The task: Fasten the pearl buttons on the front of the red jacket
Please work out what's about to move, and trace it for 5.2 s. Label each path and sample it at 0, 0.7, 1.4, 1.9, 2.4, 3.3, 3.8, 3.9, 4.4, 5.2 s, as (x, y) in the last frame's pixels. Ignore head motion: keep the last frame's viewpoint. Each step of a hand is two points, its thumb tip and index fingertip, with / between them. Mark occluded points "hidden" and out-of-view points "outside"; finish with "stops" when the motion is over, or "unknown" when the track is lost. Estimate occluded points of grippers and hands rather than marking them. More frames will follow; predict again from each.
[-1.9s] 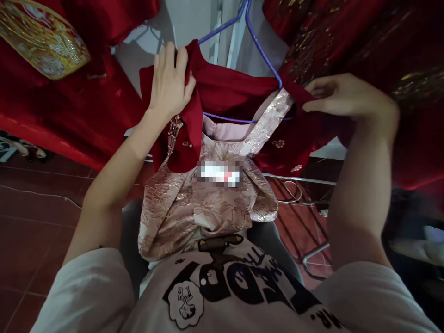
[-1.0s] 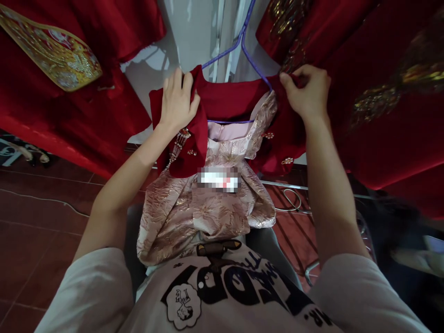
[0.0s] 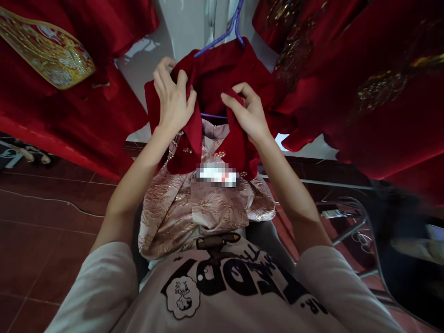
left hand: (203, 90)/(189, 83) (213, 119)/(211, 108) (210, 122)/(211, 114) (217, 125)/(216, 122) (218, 124)/(214, 126) (218, 125)/(215, 127) (205, 129)/(205, 124) (202, 126)/(199, 126) (226, 157)/(221, 157) (233, 168)/(224, 156)
right hand: (219, 94)/(225, 98) (211, 115)/(217, 106) (213, 118)/(216, 110) (219, 119)/(215, 110) (214, 121)/(214, 108) (213, 121)/(212, 110) (216, 148)/(225, 139) (220, 144)/(227, 144) (239, 131)/(243, 144) (242, 130)/(243, 144)

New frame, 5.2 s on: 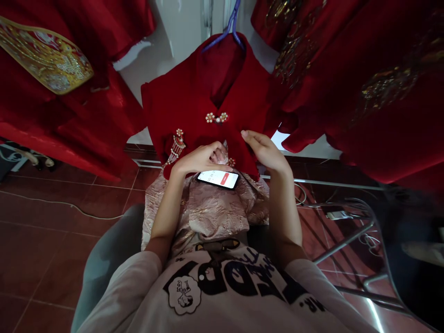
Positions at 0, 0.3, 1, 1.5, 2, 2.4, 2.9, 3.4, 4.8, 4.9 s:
left hand: (232, 171)/(224, 158) (234, 165)/(223, 162) (190, 144)/(187, 138) (206, 160)/(203, 147) (174, 134)/(174, 132) (177, 143)/(180, 140) (182, 143)/(184, 134) (185, 144)/(188, 137) (181, 139)/(181, 131) (185, 149)/(185, 142)
right hand: (240, 132)/(242, 146) (240, 131)/(245, 145) (225, 146)/(222, 141) (202, 160)/(206, 146) (203, 155)/(210, 144) (196, 146)/(202, 141) (192, 138)/(194, 136) (193, 139)/(194, 136) (193, 139)/(193, 137) (200, 145)/(200, 142)

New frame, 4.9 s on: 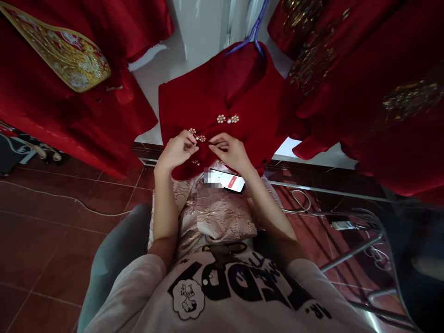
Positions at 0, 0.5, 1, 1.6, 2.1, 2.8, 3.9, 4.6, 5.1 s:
left hand: (195, 150)/(196, 143) (191, 167)/(200, 155) (198, 161)/(199, 156) (205, 158)/(204, 155) (208, 160)/(204, 156) (207, 156)/(206, 149) (207, 162)/(207, 152) (205, 165)/(207, 163) (208, 159)/(205, 159)
right hand: (210, 147)/(210, 144) (221, 160)/(222, 156) (224, 160)/(223, 158) (209, 157)/(213, 155) (209, 155)/(211, 155) (210, 150)/(213, 152) (210, 154)/(214, 149) (213, 159)/(213, 151) (212, 158)/(213, 151)

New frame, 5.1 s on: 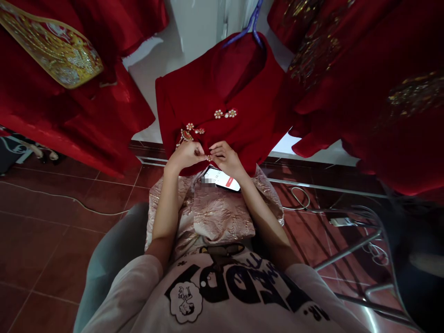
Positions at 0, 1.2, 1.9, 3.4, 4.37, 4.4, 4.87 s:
left hand: (206, 158)/(203, 158) (206, 161)/(204, 160) (195, 124)/(198, 142) (188, 114)/(200, 132) (235, 115)/(234, 117) (236, 114)/(234, 117) (232, 120)/(231, 117)
right hand: (210, 157)/(211, 149) (207, 164)/(208, 153) (216, 165)/(218, 160) (230, 159)/(227, 156) (278, 142)/(265, 137) (277, 143)/(265, 136) (248, 142)/(249, 118)

